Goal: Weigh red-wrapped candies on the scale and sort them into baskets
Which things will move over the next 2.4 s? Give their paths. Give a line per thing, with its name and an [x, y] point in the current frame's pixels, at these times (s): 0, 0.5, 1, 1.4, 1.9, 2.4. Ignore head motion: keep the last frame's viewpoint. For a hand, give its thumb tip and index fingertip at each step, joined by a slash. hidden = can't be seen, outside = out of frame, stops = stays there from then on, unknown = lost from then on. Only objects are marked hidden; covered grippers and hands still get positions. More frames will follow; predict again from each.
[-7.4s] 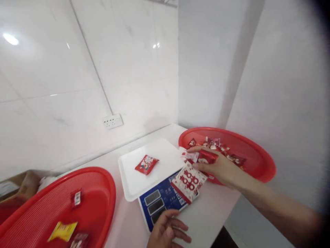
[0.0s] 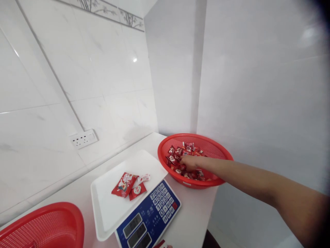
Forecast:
white packet with red double-happiness print: hidden hidden hidden outside outside [151, 233]
right hand: [188, 170]/[182, 170] [169, 154]/[167, 155] [143, 169]/[137, 156] [163, 225]/[162, 227] outside [152, 221]/[162, 222]

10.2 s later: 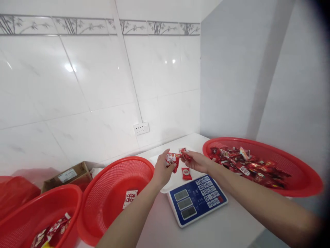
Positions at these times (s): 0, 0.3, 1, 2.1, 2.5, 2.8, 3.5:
large red cartoon candy packet: [172, 161] [157, 164] [121, 195] stops
small white and pink candy: [183, 152] [177, 155] [164, 164] [134, 181] [126, 186] stops
small orange-red candy: [188, 159] [188, 159] hidden [186, 158] [176, 167] [173, 170] hidden
small dark red candy: [186, 157] [166, 165] hidden hidden hidden hidden hidden
left hand: [173, 164]/[169, 150] [157, 163]/[154, 156] [170, 160]/[169, 160] [143, 182]/[141, 173] [174, 165]/[175, 164] [172, 160]/[171, 165] [150, 172]/[150, 170]
right hand: [180, 152]/[181, 155] [162, 157]/[160, 160] [166, 163]/[169, 167] [187, 160]/[181, 156] [176, 162]/[169, 156] [176, 170]/[169, 162] [186, 172]/[179, 165]

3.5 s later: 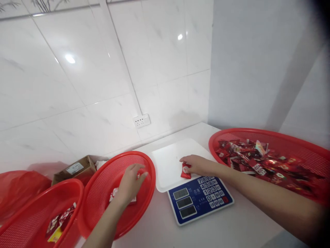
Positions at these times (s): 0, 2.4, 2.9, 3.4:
red candy packet with round white logo: [186, 170] hidden hidden [127, 176]
right hand: [187, 170]/[180, 161] [241, 162]/[233, 143] [233, 154]/[231, 151] [225, 137]/[224, 139]

